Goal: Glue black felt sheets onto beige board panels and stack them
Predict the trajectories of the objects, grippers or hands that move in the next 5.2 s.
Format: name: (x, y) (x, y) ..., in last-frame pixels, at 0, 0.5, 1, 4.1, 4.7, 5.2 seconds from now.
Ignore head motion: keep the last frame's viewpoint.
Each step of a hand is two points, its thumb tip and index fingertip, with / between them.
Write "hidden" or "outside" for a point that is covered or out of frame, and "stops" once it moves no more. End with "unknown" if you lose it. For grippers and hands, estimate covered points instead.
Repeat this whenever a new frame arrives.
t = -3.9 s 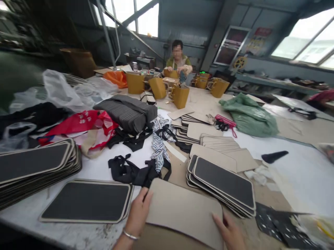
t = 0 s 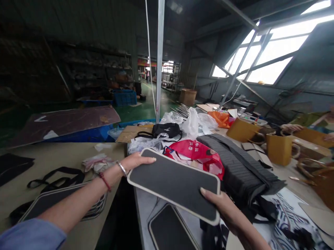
thick stack of black felt-covered panels: (175, 184) (159, 161) hidden hidden hidden hidden
left hand: (157, 160)/(155, 161) (148, 148)/(146, 152) unknown
right hand: (203, 190)/(198, 187) (181, 163)/(182, 174) (190, 235)/(195, 231) unknown

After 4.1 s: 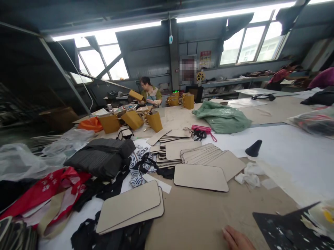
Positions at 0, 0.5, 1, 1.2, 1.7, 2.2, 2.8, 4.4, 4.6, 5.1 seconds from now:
small stack of beige board panels: (201, 177) (201, 177) (201, 177) (201, 177) (192, 177) (181, 177) (183, 179) (183, 176) (177, 171) (151, 162)
large stack of beige board panels: (214, 160) (214, 160) (214, 160) (214, 160) (214, 160) (207, 156) (210, 163) (218, 181) (218, 180) (191, 172)
right hand: (223, 229)/(222, 235) (199, 204)/(196, 196) (206, 192)/(203, 188) (227, 179)/(229, 180) (219, 170)/(221, 173) (209, 170)/(213, 177) (200, 146)/(207, 149) (209, 174)/(205, 172) (207, 175)/(205, 173) (190, 170)/(189, 166)

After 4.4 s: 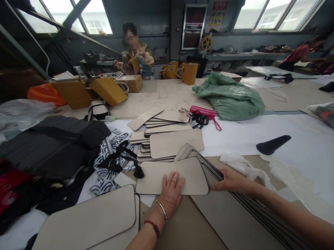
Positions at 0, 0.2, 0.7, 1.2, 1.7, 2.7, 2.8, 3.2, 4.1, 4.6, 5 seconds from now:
small stack of beige board panels: (172, 176) (165, 176) (112, 172) (179, 232) (180, 209) (179, 203) (179, 205) (179, 222) hidden hidden hidden
large stack of beige board panels: (230, 205) (233, 211) (186, 187) (180, 170) (196, 179) (181, 181) (179, 184) (170, 200) (187, 244) (214, 248) (205, 245)
left hand: (176, 191)/(184, 177) (166, 191)/(171, 177) (115, 198)/(111, 187) (164, 249)/(173, 232) (187, 227)/(197, 223) (194, 237)/(197, 219) (185, 237)/(185, 221) (153, 196)/(135, 165) (161, 235)/(165, 213) (162, 235)/(165, 210) (160, 236)/(162, 212)
right hand: (214, 188)/(207, 179) (212, 192)/(207, 184) (184, 181)/(183, 171) (189, 183)/(188, 174) (189, 180)/(188, 172) (188, 198)/(188, 179) (189, 200)/(187, 182) (194, 216)/(190, 203) outside/(208, 225) (296, 240)/(254, 226) outside/(244, 224)

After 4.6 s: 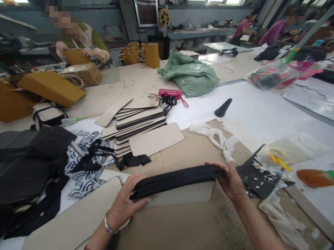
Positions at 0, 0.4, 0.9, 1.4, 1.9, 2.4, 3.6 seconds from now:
large stack of beige board panels: (177, 183) (174, 186) (173, 183) (175, 186) (176, 177) (178, 189) (193, 231)
left hand: (146, 196)/(145, 179) (145, 197)/(142, 181) (140, 198)/(137, 184) (144, 208)/(137, 186) (136, 195)/(138, 182) (138, 190)/(141, 182) (164, 242)/(154, 231)
right hand: (228, 161)/(208, 164) (206, 185)/(206, 167) (201, 182)/(202, 169) (202, 184)/(201, 170) (204, 181)/(204, 172) (205, 179)/(202, 170) (224, 213)/(221, 206)

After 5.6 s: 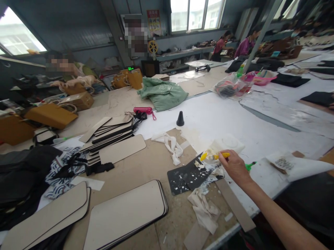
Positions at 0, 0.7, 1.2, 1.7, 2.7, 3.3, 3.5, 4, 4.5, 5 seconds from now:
yellow glue brush: (215, 156) (179, 179) (144, 201) (92, 216) (145, 206) (124, 229) (159, 217) (150, 200) (138, 200) (90, 233)

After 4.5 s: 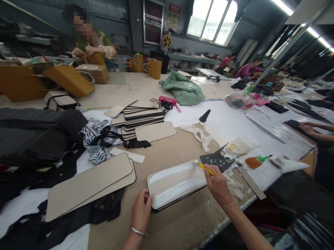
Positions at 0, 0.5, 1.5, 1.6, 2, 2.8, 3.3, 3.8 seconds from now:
yellow glue brush: (206, 168) (174, 188) (180, 186) (198, 179) (212, 178) (195, 180) (197, 200) (172, 187)
right hand: (206, 170)/(203, 166) (176, 191)/(173, 187) (184, 185)/(183, 183) (199, 179)/(199, 177) (213, 181)/(212, 178) (199, 182)/(193, 177) (202, 206)/(196, 198) (176, 184)/(175, 182)

